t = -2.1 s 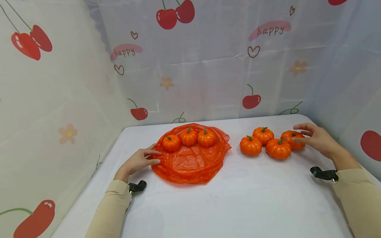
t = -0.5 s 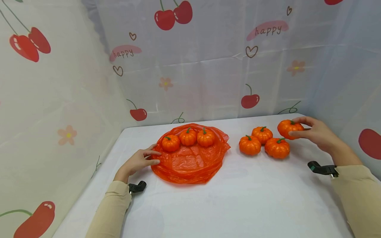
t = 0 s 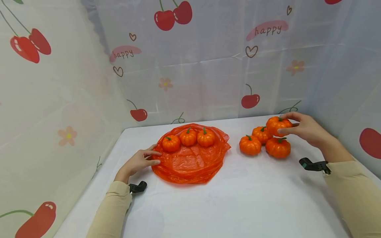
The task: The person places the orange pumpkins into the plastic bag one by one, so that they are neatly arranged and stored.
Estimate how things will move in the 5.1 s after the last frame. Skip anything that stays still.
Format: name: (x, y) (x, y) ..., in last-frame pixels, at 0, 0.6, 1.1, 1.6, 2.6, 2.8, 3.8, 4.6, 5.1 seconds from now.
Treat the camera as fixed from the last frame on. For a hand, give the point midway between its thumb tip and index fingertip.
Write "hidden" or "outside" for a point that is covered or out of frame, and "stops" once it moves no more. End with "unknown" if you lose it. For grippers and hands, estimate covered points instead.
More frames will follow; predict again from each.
small orange pumpkin: (279, 126) (255, 126) (226, 128) (207, 131) (181, 139) (178, 142) (174, 156) stops
right hand: (279, 124) (256, 125) (229, 127) (211, 131) (183, 140) (180, 143) (177, 155) (178, 150) (188, 148)

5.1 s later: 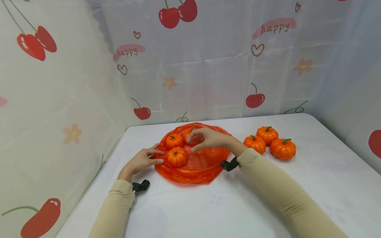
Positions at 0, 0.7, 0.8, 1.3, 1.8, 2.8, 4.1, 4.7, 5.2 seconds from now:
small orange pumpkin: (283, 149) (283, 149) (283, 149) (283, 149) (283, 149) (283, 149) (285, 149) (281, 141) (271, 139)
right hand: (192, 147) (214, 147) (219, 147) (238, 146) (255, 143) (280, 140) (284, 146) (281, 139) (270, 136)

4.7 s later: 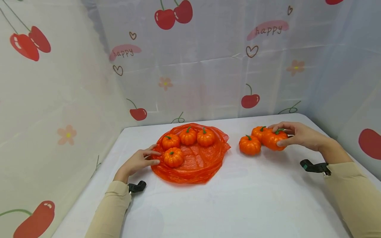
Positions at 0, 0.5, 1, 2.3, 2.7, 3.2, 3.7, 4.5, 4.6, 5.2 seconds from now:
small orange pumpkin: (274, 139) (264, 136) (249, 135) (214, 140) (204, 141) (195, 139) (191, 143) (189, 147) stops
right hand: (276, 138) (265, 136) (250, 135) (213, 140) (204, 140) (194, 141) (190, 143) (187, 146) stops

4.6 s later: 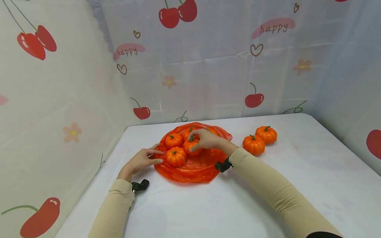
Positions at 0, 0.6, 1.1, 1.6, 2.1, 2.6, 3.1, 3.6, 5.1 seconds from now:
right hand: (191, 146) (192, 146) (200, 141) (215, 140) (236, 133) (260, 125) (268, 126) (267, 128) (267, 129)

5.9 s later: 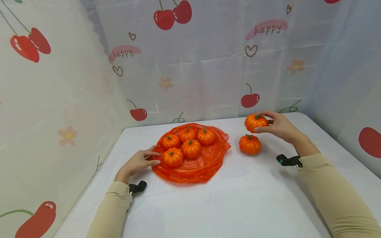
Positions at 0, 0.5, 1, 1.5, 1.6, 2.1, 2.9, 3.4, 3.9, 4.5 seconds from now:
small orange pumpkin: (256, 124) (248, 124) (234, 128) (226, 132) (224, 133) (217, 137) (210, 144) (210, 146) (210, 148) (211, 149)
right hand: (256, 123) (247, 124) (235, 128) (226, 133) (224, 134) (217, 137) (211, 144) (210, 147) (211, 148) (211, 150)

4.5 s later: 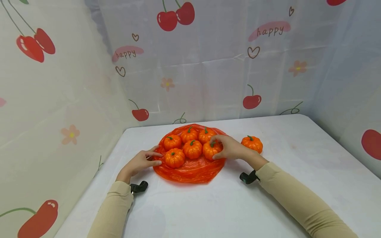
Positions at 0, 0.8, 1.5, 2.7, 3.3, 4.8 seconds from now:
small orange pumpkin: (252, 145) (252, 145) (252, 145) (252, 146) (252, 145) (224, 141)
right hand: (213, 151) (218, 144) (233, 139) (253, 144) (252, 144) (224, 140)

